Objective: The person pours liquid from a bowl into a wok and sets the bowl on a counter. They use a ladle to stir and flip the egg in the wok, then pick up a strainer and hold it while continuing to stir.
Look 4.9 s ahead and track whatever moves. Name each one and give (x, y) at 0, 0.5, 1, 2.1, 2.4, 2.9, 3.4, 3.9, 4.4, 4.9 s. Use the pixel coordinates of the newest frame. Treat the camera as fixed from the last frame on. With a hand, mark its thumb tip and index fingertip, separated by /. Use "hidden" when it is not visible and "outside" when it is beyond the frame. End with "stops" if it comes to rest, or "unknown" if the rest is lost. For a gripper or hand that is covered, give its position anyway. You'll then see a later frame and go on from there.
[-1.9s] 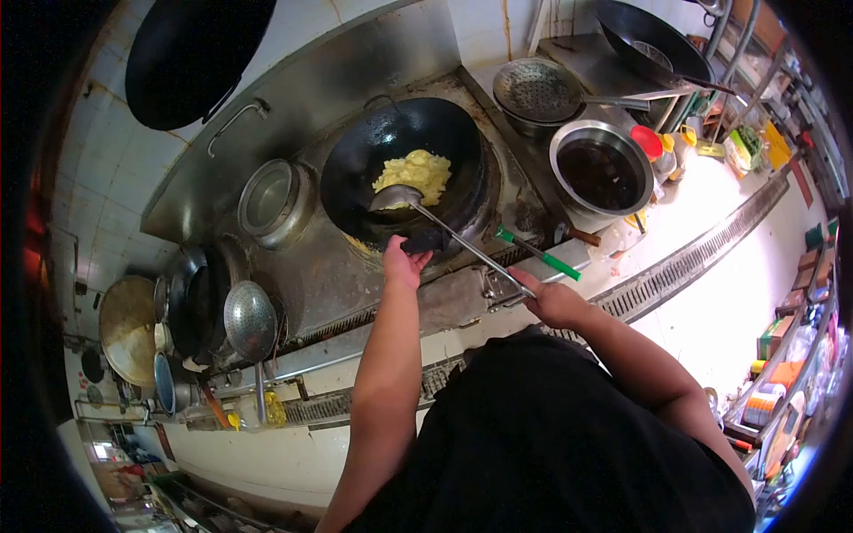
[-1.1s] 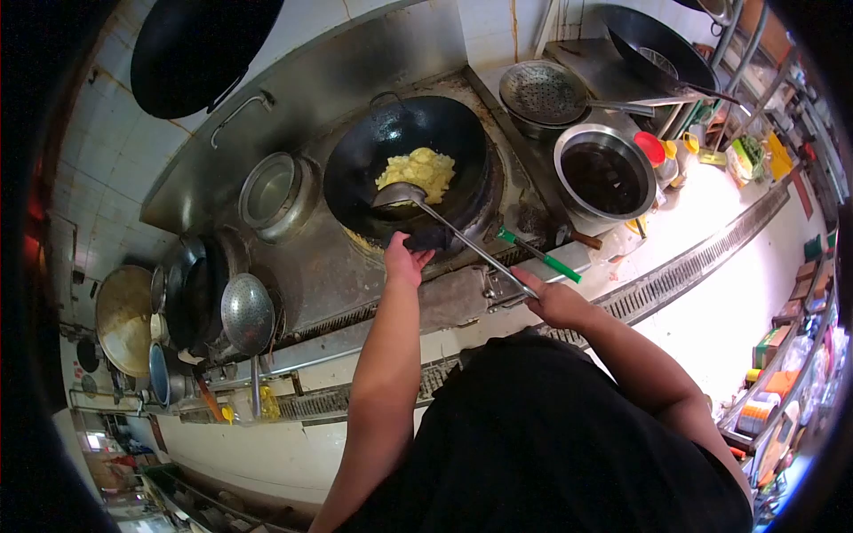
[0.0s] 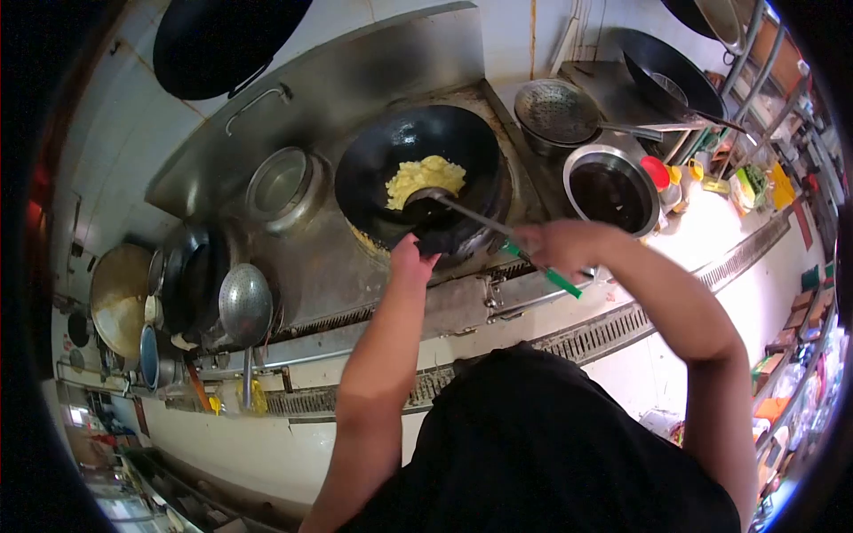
black wok: (418, 179) (420, 212) (416, 179) stops
long metal ladle: (473, 216) (475, 214) (452, 220) (443, 192) (436, 189) (432, 203) (430, 203) (439, 187) (442, 206) (436, 209)
scrambled egg: (425, 179) (410, 150) (430, 181) (414, 185) (417, 189) (417, 186) stops
dark cloth: (441, 241) (453, 318) (444, 239) (429, 250) stops
left hand: (416, 233)/(420, 231) (436, 315)/(434, 308) (419, 232)/(423, 235) (421, 425)/(420, 429) (427, 409)/(426, 410) (429, 422)/(424, 425) (430, 410)/(431, 409) (428, 414)/(424, 416) stops
right hand: (540, 260)/(518, 231) (557, 287)/(540, 249) (535, 305)/(522, 268) (535, 232)/(512, 203) (487, 235)/(479, 210) (503, 248)/(487, 222) (507, 243)/(473, 215) (485, 229)/(474, 200) (517, 240)/(489, 211) (507, 245)/(478, 215)

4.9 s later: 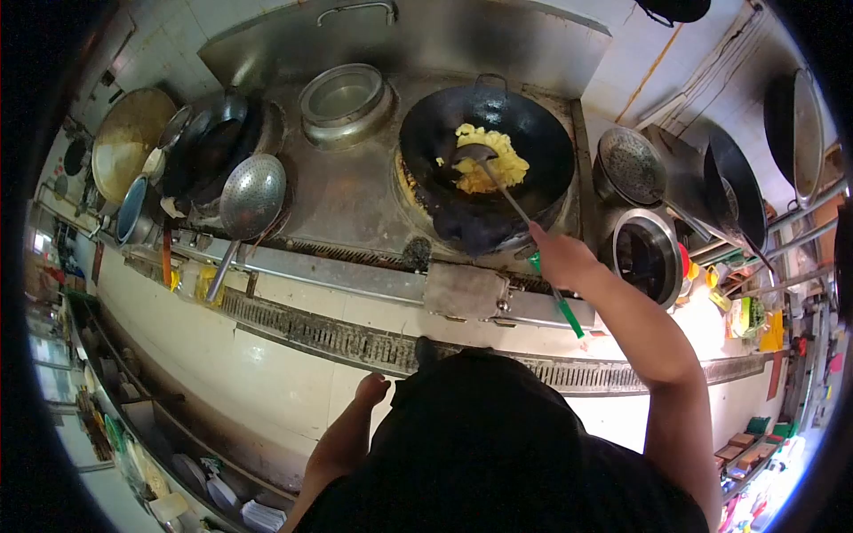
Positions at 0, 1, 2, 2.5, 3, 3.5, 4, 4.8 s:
long metal ladle: (508, 197) (529, 212) (528, 193) (532, 160) (529, 201) (528, 175) (509, 198) (505, 206)
scrambled egg: (489, 160) (479, 156) (489, 150) (486, 151) (478, 167) (476, 167) (445, 173) (425, 152)
left hand: (387, 385)/(382, 385) (383, 377)/(381, 376) (387, 371)/(382, 371) (387, 380)/(382, 376) (386, 379)/(382, 378) (381, 370)/(377, 365) (357, 366)/(353, 364) (281, 308)/(277, 304)
right hand: (557, 264)/(542, 223) (587, 279)/(572, 238) (563, 259)/(557, 225) (542, 210)/(547, 188) (605, 271)/(586, 236) (547, 228)/(551, 202) (548, 274)/(544, 240) (531, 302)/(535, 265)

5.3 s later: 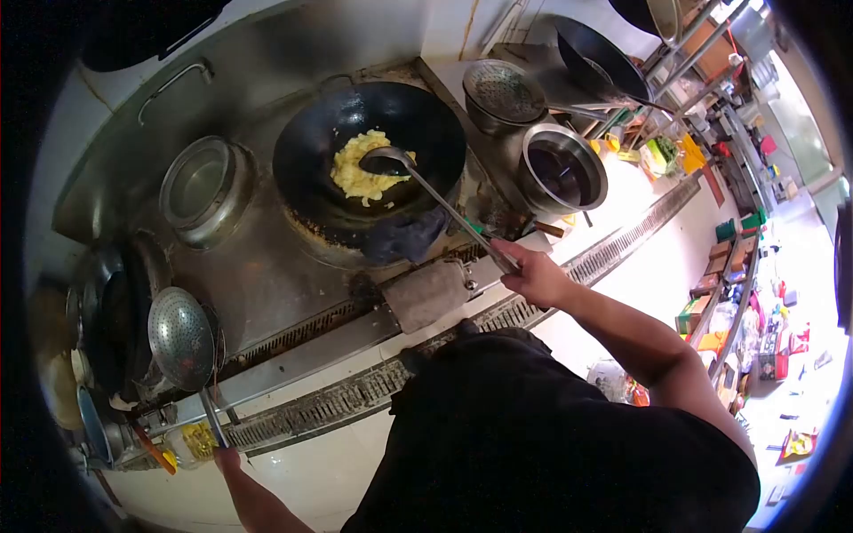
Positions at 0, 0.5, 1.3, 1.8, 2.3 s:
long metal ladle: (444, 204) (432, 202) (448, 192) (462, 183) (481, 215)
large perforated steel strainer: (187, 354) (192, 362) (208, 301) (244, 301) (414, 120)
scrambled egg: (365, 168) (341, 180) (372, 178) (404, 164) (480, 166)
left hand: (226, 448)/(216, 448) (232, 420)/(236, 416) (283, 398)/(258, 393) (295, 398)/(279, 392) (473, 314)/(452, 281)
right hand: (510, 280)/(500, 240) (510, 281)/(497, 243) (515, 274)/(503, 239) (528, 272)/(517, 237) (533, 281)/(522, 248)

